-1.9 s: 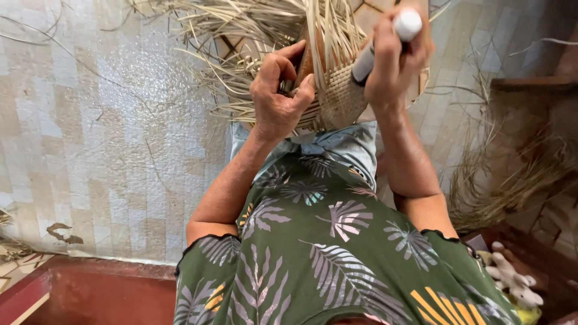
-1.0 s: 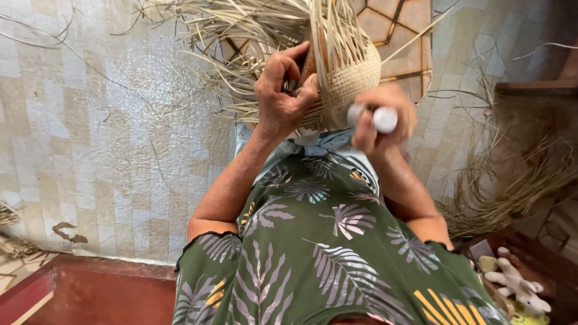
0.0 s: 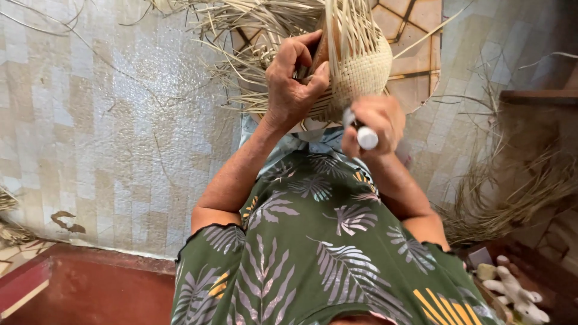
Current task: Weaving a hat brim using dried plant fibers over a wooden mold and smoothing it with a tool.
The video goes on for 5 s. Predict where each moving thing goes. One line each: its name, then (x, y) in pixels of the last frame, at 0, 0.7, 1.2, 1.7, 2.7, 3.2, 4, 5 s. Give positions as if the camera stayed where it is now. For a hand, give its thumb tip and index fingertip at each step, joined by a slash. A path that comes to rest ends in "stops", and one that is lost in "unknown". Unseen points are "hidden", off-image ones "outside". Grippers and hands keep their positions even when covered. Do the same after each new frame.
small brown bottle with white cap and label: (358, 127) (352, 107) (354, 120) (367, 114) (386, 68) (393, 45) (396, 80) (413, 72)
right hand: (355, 122)/(356, 109) (347, 114)/(348, 98) (352, 125)/(352, 108) (369, 112)/(365, 100) (392, 41)/(394, 47) (399, 25)/(401, 34) (402, 60)/(397, 62) (421, 47)/(414, 54)

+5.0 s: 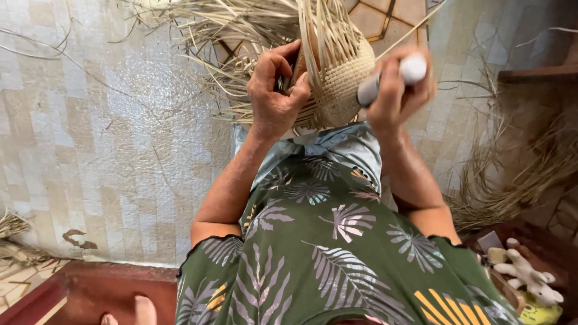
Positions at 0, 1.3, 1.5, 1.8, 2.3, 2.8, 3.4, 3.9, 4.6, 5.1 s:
small brown bottle with white cap and label: (387, 82) (387, 101) (370, 37) (358, 141) (345, 150) (343, 154) (327, 148) (342, 142) (343, 76) (354, 75)
right hand: (393, 57)/(387, 64) (397, 73)/(389, 76) (378, 8)/(374, 12) (357, 134)/(358, 120) (342, 148)/(345, 132) (337, 154)/(341, 137) (319, 150)/(323, 134) (339, 141)/(339, 127) (346, 66)/(341, 65) (358, 62)/(352, 63)

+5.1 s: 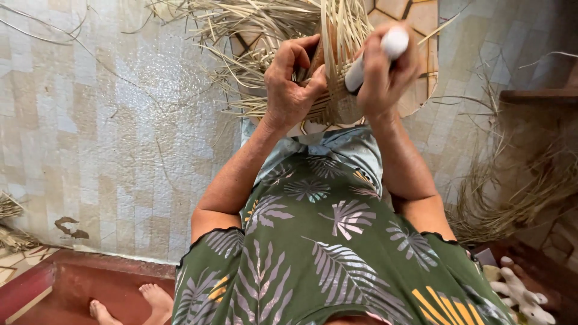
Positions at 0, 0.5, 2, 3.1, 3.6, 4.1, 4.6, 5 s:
small brown bottle with white cap and label: (371, 61) (380, 44) (391, 41) (371, 51) (357, 98) (354, 97) (365, 71) (376, 65)
right hand: (377, 48)/(370, 51) (387, 24)/(382, 31) (396, 20)/(392, 26) (377, 34)/(371, 39) (355, 98)/(351, 88) (352, 97)/(348, 87) (369, 63)/(361, 64) (382, 42)/(377, 46)

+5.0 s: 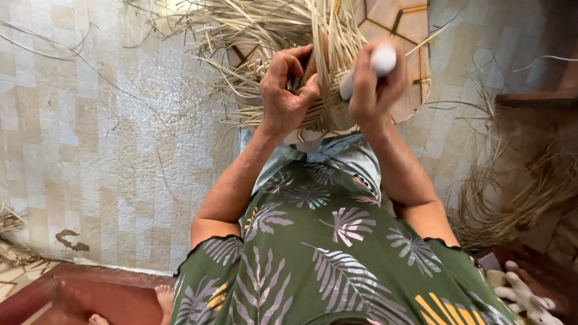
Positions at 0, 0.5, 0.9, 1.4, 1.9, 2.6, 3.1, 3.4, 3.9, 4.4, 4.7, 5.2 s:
small brown bottle with white cap and label: (363, 75) (373, 64) (391, 94) (399, 73) (378, 81) (367, 60) (382, 31) outside hidden hidden hidden hidden
partly woven straw hat on wooden mold: (335, 81) (336, 83) (338, 82) (337, 82) (337, 82) (335, 85) (340, 82) (345, 75) (347, 53) (347, 66) (343, 76) (341, 83)
left hand: (314, 80)/(300, 78) (313, 80)/(300, 77) (315, 79)/(301, 77) (314, 80)/(301, 77) (315, 79)/(301, 77) (313, 80)/(300, 78) (315, 80)/(303, 80) (317, 77)/(306, 75) (320, 64)/(302, 65) (318, 73)/(304, 69) (319, 74)/(306, 71) (319, 79)/(305, 78)
right hand: (367, 53)/(362, 57) (378, 45)/(374, 47) (399, 75)/(391, 79) (407, 47)/(399, 56) (381, 58)/(376, 60) (373, 43)/(366, 47) outside/(377, 8) outside unknown

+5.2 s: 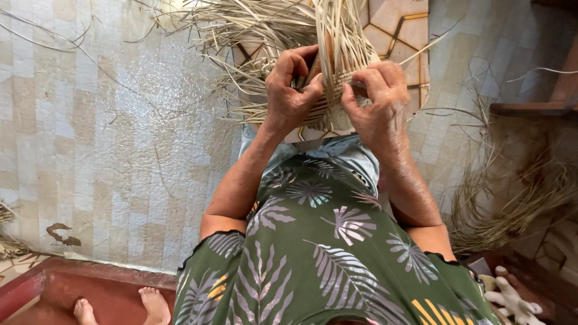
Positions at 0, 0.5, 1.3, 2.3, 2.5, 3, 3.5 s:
right hand: (349, 83)/(353, 79) (344, 80)/(354, 83) (346, 85)/(354, 77) (340, 91)/(349, 78) (341, 89)/(348, 79) (339, 96)/(348, 81) (333, 102)/(344, 83)

